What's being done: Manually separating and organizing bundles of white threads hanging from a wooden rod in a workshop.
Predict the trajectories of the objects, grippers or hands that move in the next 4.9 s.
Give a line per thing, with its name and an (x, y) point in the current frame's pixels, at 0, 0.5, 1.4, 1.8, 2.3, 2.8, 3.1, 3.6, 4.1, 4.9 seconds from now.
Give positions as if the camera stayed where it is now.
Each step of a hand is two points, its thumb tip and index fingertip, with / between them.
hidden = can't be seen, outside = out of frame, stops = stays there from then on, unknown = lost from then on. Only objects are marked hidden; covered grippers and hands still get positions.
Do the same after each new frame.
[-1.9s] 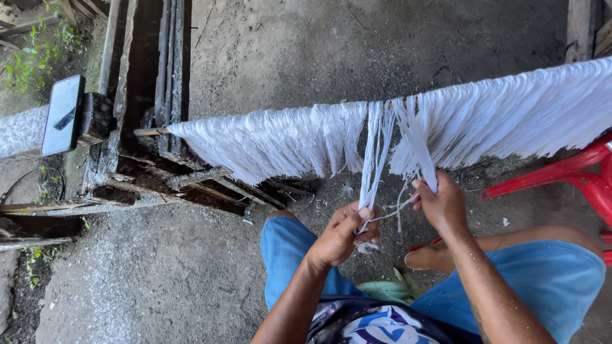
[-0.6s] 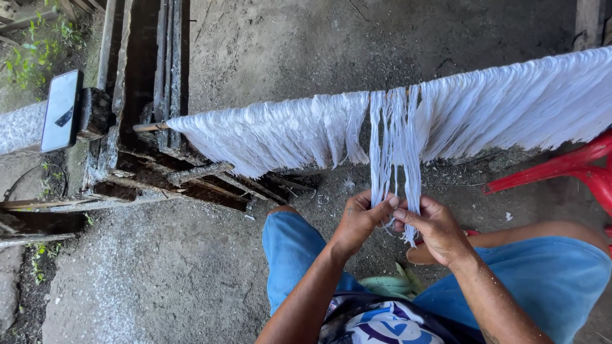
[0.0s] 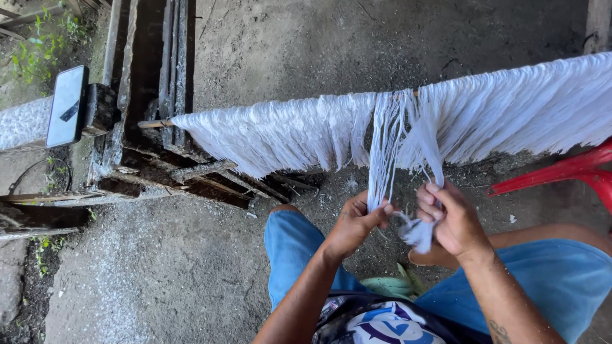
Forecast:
thin bundle of white threads: (381, 158) (376, 155) (366, 155) (369, 162) (372, 156) (374, 158) (371, 156) (358, 154) (373, 155) (379, 143)
thick bundle of white threads: (430, 153) (406, 152) (412, 153) (420, 146) (420, 154) (405, 155) (404, 154) (424, 153) (404, 151) (411, 148)
left hand: (394, 208)/(391, 208) (391, 198)/(391, 198) (374, 198)/(374, 196) (378, 205)/(380, 207) (388, 192)/(385, 195) (388, 210)/(383, 214) (384, 202)/(381, 204) (354, 193)/(363, 197) (387, 205)/(384, 203) (393, 173)/(391, 175)
right hand: (429, 186)/(429, 188) (386, 188)/(386, 190) (389, 189)/(390, 188) (415, 172)/(420, 173) (403, 196)/(405, 193) (397, 189)/(392, 185) (388, 192)/(391, 190) (430, 184)/(430, 175) (389, 185)/(387, 182) (401, 180)/(399, 181)

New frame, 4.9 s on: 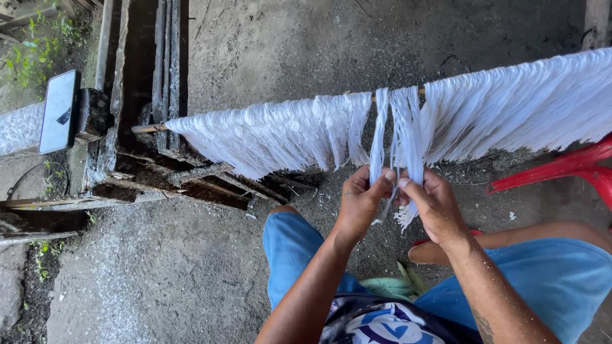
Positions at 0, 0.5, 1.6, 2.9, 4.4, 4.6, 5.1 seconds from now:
thin bundle of white threads: (378, 143) (370, 161) (375, 160) (374, 157) (366, 159) stops
thick bundle of white threads: (410, 148) (419, 144) (415, 139) (409, 152) (398, 154) (403, 154) (413, 154)
left hand: (392, 174)/(390, 176) (366, 198)/(376, 201) (372, 209)/(377, 215) (388, 205)/(385, 206) (380, 211)/(378, 206) (372, 203)/(373, 202) (370, 199)/(375, 201)
right hand: (400, 181)/(398, 182) (422, 176)/(415, 172) (414, 164)/(423, 169) (396, 197)/(397, 196) (376, 193)/(378, 199) (379, 199)/(384, 197) (405, 196)/(404, 195)

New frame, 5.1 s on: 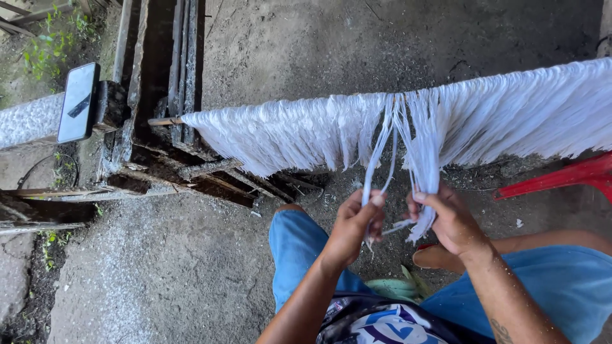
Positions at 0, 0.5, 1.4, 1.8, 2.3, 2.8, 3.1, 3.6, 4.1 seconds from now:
thin bundle of white threads: (375, 158) (383, 158) (384, 153) (380, 157) (377, 156) (387, 158) (381, 160) (377, 160) (387, 165)
thick bundle of white threads: (426, 155) (451, 154) (413, 153) (427, 153) (422, 157) (414, 160) (416, 162) (427, 162) (410, 161)
left hand: (381, 197)/(386, 200) (382, 204)/(391, 210) (375, 197)/(388, 202) (370, 189)/(371, 193) (362, 192)/(369, 193) (392, 216)/(381, 202) (377, 210)/(383, 209) (381, 206)/(385, 209) (385, 219)/(382, 213)
right hand: (415, 195)/(414, 194) (455, 175)/(460, 188) (389, 191)/(383, 183) (401, 190)/(397, 186) (403, 190)/(398, 187) (383, 224)/(384, 208) (391, 218)/(392, 216) (405, 212)/(407, 208) (392, 206)/(386, 204)

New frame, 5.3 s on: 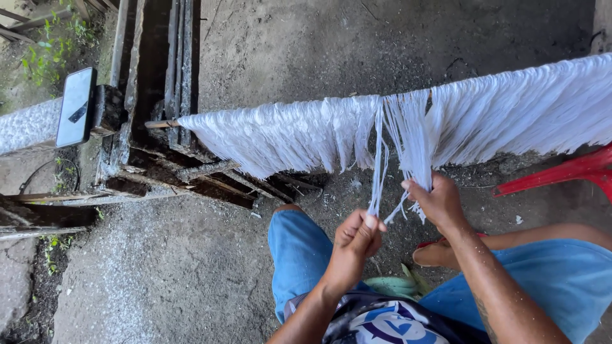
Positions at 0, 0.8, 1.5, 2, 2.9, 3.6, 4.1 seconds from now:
thin bundle of white threads: (379, 162) (377, 157) (377, 159) (370, 161) (371, 162) (364, 129) (361, 131)
thick bundle of white threads: (415, 149) (407, 155) (405, 159) (404, 158) (413, 142) (459, 133) (418, 135)
left hand: (373, 219)/(382, 231) (370, 202)/(370, 203) (368, 210)/(370, 214) (368, 202)/(370, 206) (362, 223)/(363, 226) (356, 173)/(353, 172) (356, 115)/(363, 95)
right hand: (406, 182)/(408, 184) (383, 198)/(385, 200) (375, 204)/(384, 208) (380, 205)/(386, 210) (404, 173)/(410, 164) (487, 193)/(488, 182) (375, 114)/(375, 102)

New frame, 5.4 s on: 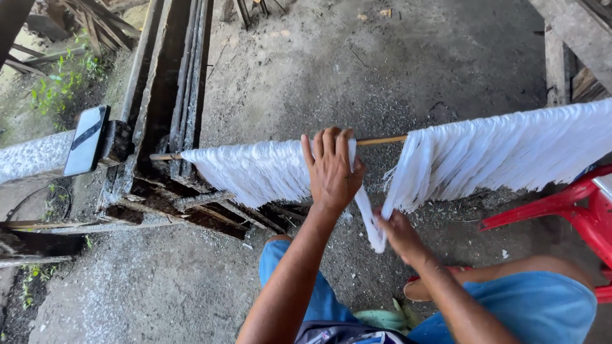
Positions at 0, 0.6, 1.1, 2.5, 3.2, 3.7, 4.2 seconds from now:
thin bundle of white threads: (361, 196) (355, 198) (351, 167) stops
thick bundle of white threads: (403, 179) (404, 185) (404, 192) (407, 189) (408, 187) (411, 185) (418, 180)
left hand: (356, 159)/(350, 133) (361, 238)/(359, 245) (399, 201)/(397, 195) (400, 223)/(394, 214) (390, 222)/(387, 217) (399, 218)/(393, 217) (359, 194)/(358, 195)
right hand: (372, 215)/(370, 216) (393, 214)/(384, 220) (373, 244)/(376, 269) (402, 216)/(402, 214) (415, 202)/(421, 214) (400, 209)/(400, 211) (435, 204)/(436, 205)

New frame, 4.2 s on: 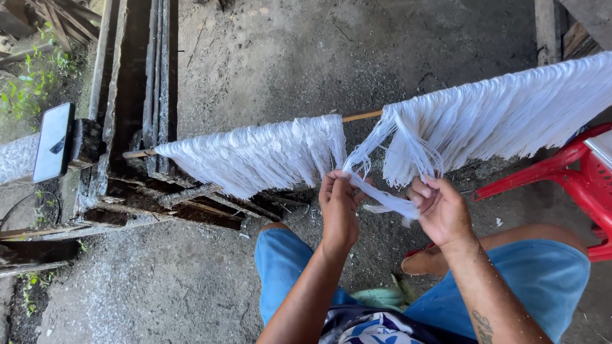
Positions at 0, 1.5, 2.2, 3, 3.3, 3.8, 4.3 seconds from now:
thick bundle of white threads: (406, 155) (403, 167) (406, 153) (403, 173) (399, 172) (396, 178) (398, 179)
left hand: (348, 174)/(347, 176) (349, 198)/(350, 198) (344, 191)/(355, 190) (364, 237)/(372, 250) (384, 255)/(383, 274) (352, 264)/(364, 262) (413, 166)/(406, 159)
right hand: (427, 178)/(428, 180) (414, 196)/(413, 196) (437, 181)/(437, 179) (404, 205)/(393, 211) (387, 196)/(393, 208) (384, 213)/(376, 228) (385, 226)/(386, 231)

